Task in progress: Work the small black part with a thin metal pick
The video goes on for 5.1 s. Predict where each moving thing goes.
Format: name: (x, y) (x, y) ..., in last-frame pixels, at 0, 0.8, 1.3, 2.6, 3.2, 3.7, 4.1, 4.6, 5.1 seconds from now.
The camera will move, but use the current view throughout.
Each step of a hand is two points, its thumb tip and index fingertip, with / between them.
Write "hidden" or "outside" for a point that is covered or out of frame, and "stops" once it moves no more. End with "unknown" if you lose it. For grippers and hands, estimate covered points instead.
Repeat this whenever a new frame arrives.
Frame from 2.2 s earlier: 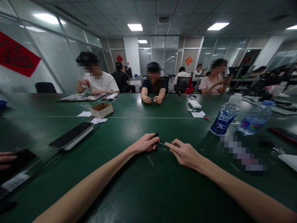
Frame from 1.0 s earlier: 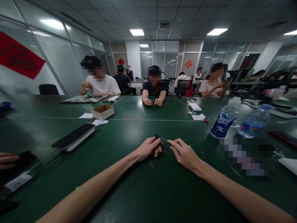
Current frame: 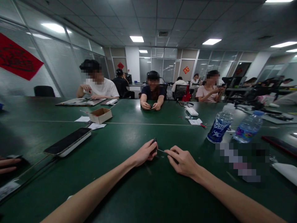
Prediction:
thin metal pick with dark handle: (168, 154) (174, 148) (171, 155) (170, 154) (172, 155) (172, 155) (171, 155) (169, 154) (167, 153)
small black part: (155, 144) (155, 144) (161, 155) (159, 148) (159, 150) (158, 151) (157, 148) (155, 145) (155, 145)
left hand: (157, 142)/(158, 148) (158, 146)/(159, 148) (162, 159)/(165, 154) (160, 146)/(161, 148) (159, 145)/(162, 148) (159, 144)/(161, 149) (157, 141)/(162, 143) (156, 141)/(160, 141) (156, 142)/(159, 144)
right hand: (170, 158)/(165, 152) (173, 150)/(172, 148) (168, 159)/(168, 156) (168, 159)/(169, 154) (169, 159)/(170, 154) (169, 159)/(170, 154) (171, 158)/(170, 156) (169, 157)/(168, 154) (169, 158)/(167, 154)

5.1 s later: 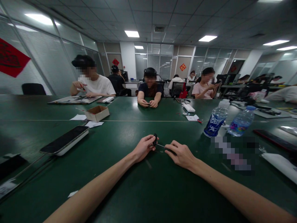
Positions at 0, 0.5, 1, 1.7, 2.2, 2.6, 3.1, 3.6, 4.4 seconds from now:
thin metal pick with dark handle: (167, 148) (168, 148) (168, 149) (168, 147) (173, 138) (170, 145) stops
left hand: (156, 137)/(159, 139) (155, 137)/(158, 138) (157, 139)/(158, 139) (156, 139)/(157, 140) (160, 143)/(161, 144) (153, 137)/(156, 136) stops
right hand: (168, 152)/(166, 148) (169, 150)/(166, 147) (170, 151)/(167, 148) (170, 150)/(167, 146) (175, 140)/(172, 139) (170, 147)/(167, 146) stops

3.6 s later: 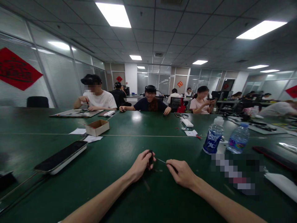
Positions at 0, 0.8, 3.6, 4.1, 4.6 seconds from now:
thin metal pick with dark handle: (168, 164) (168, 164) hidden hidden (232, 210)

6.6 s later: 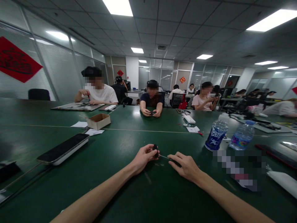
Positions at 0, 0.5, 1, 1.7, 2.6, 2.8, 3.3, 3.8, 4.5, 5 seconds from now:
small black part: (155, 149) (156, 150) (155, 151) (155, 153) (156, 151) (156, 152) (159, 156) (154, 152) stops
left hand: (157, 150)/(158, 148) (158, 151)/(159, 149) (160, 153)/(161, 152) (157, 149)/(159, 149) (159, 152)/(160, 150) (159, 152)/(160, 152) (163, 156)/(164, 155) (155, 149)/(158, 149) (157, 149)/(159, 146) (157, 150)/(160, 149)
right hand: (172, 163)/(169, 157) (172, 165)/(168, 158) (173, 161)/(170, 157) (172, 165)/(169, 159) (173, 165)/(168, 160) (173, 165)/(169, 161) (174, 157)/(171, 153) (173, 160)/(170, 157) (173, 163)/(169, 159) (173, 164)/(169, 160)

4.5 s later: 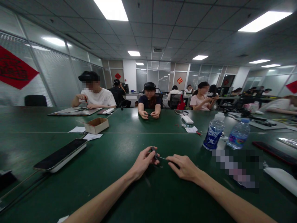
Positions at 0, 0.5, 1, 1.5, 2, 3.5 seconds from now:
thin metal pick with dark handle: (169, 160) (169, 162) (170, 161) (169, 162) (174, 150) (170, 159)
small black part: (154, 153) (154, 155) (155, 153) (155, 154) (161, 159) (156, 154)
left hand: (155, 151)/(157, 148) (155, 152)/(158, 151) (156, 152)/(158, 149) (157, 154)/(160, 154) (162, 160)/(164, 162) (159, 155)/(161, 156)
right hand: (171, 165)/(167, 160) (171, 166)/(167, 161) (171, 165)/(168, 161) (171, 166)/(167, 162) (175, 154)/(171, 151) (173, 160)/(169, 155)

